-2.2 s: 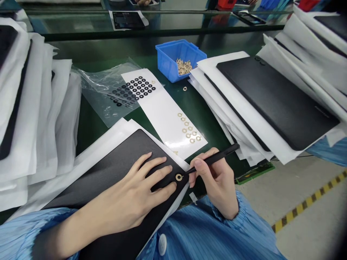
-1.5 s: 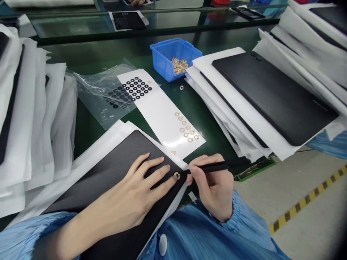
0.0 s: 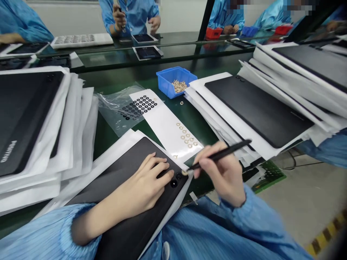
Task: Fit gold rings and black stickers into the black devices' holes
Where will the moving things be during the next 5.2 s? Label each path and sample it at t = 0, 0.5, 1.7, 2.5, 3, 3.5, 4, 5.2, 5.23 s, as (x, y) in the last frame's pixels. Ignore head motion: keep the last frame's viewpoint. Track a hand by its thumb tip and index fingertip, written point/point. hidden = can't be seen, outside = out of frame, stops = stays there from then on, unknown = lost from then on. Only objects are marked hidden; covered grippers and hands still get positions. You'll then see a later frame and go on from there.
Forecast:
black tweezers: (220, 155) (183, 54) (130, 109) (135, 109) (136, 106) (145, 107) (189, 160) (188, 167) (188, 167)
left hand: (162, 179)/(174, 175) (129, 140)/(132, 137) (126, 113)/(129, 116) (128, 114)/(130, 116) (127, 116)/(128, 117) (128, 125)/(111, 121) (159, 158)/(153, 163) stops
right hand: (200, 156)/(201, 161) (177, 60)/(174, 59) (123, 115)/(130, 116) (129, 118)/(133, 122) (129, 114)/(131, 114) (144, 125)/(148, 128) (181, 174)/(185, 177) (183, 174)/(192, 179) (182, 174)/(192, 179)

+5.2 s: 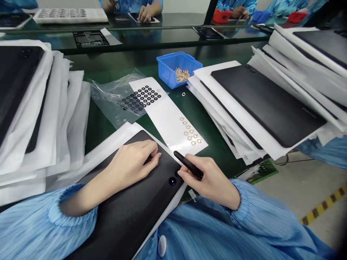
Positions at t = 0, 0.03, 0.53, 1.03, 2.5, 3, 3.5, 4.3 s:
black tweezers: (188, 165) (188, 165) (203, 155) (201, 163) hidden (223, 118) (211, 137) (210, 141)
black tablet on white foam sheet: (122, 195) (122, 195) (122, 195) (129, 190) outside stops
left hand: (158, 154)/(151, 159) (158, 154)/(151, 159) (135, 134)/(126, 127) (129, 132)/(123, 137) outside (161, 144)/(164, 133) (173, 150)/(181, 149) (172, 149)/(180, 150)
right hand: (182, 171)/(193, 177) (182, 171)/(192, 177) (190, 159)/(192, 166) (188, 163)/(189, 164) unknown

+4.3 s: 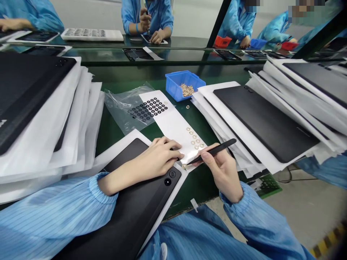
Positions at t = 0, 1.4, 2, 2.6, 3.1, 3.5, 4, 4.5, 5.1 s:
black tweezers: (213, 152) (194, 153) (204, 158) (201, 165) (217, 82) (199, 60) (138, 109) (142, 104) (137, 108)
small gold ring: (184, 166) (173, 174) (173, 173) (173, 173) (183, 99) hidden hidden hidden hidden
left hand: (176, 157)/(184, 158) (156, 187)/(170, 180) (163, 182)/(175, 173) (162, 176)/(167, 171) (133, 132)/(133, 125) (125, 126)/(113, 122) (118, 114)/(114, 111) unknown
right hand: (199, 150)/(199, 154) (184, 155)/(183, 161) (187, 161)/(188, 161) (183, 168)/(185, 168) (202, 78)/(203, 79) (189, 62)/(186, 63) (133, 115)/(140, 115) (135, 110)/(137, 109) (134, 115)/(136, 119)

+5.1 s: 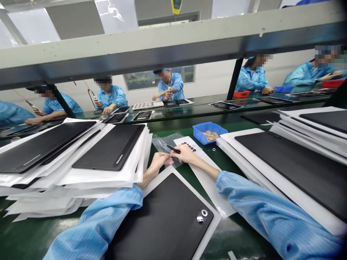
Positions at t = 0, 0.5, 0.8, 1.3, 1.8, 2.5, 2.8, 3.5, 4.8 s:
black tweezers: (173, 149) (177, 147) (177, 148) (178, 144) (213, 199) (211, 201) (210, 203) (231, 206) (233, 206)
left hand: (171, 151)/(171, 153) (172, 153)/(173, 155) (172, 154)/(172, 156) (171, 157)/(164, 155) (189, 194)/(185, 196) (192, 196)/(189, 201) (192, 197)/(189, 203) (194, 214)/(204, 214) (196, 215)/(205, 214)
right hand: (171, 154)/(172, 158) (170, 153)/(173, 155) (171, 154)/(173, 155) (174, 151)/(179, 154) (206, 209)/(211, 215) (207, 209)/(213, 215) (208, 210)/(217, 215) (215, 200)/(216, 205) (215, 201)/(216, 209)

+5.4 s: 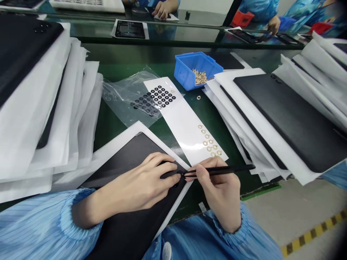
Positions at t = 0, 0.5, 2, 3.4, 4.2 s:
black tweezers: (219, 170) (218, 169) (148, 106) (191, 65) (163, 107)
left hand: (171, 185)/(180, 181) (171, 184)/(180, 179) (157, 156)/(157, 159) (122, 117)/(118, 122) unknown
right hand: (196, 164)/(197, 174) (194, 164)/(195, 174) (135, 114)/(143, 119) (193, 71)/(192, 72) (164, 110)/(163, 109)

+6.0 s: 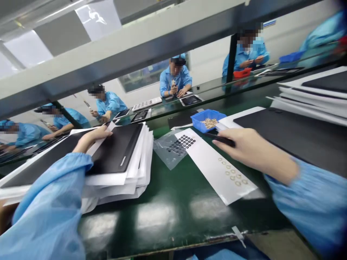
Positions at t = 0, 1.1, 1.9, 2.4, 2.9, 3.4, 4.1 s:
black tweezers: (221, 139) (260, 204) outside outside outside outside outside
black tablet on white foam sheet: (296, 137) (296, 137) (296, 137) (296, 137) (296, 137) (311, 128) hidden
right hand: (216, 141)/(218, 145) (265, 207)/(245, 184) (338, 191)/(310, 178) outside/(344, 167) outside outside outside

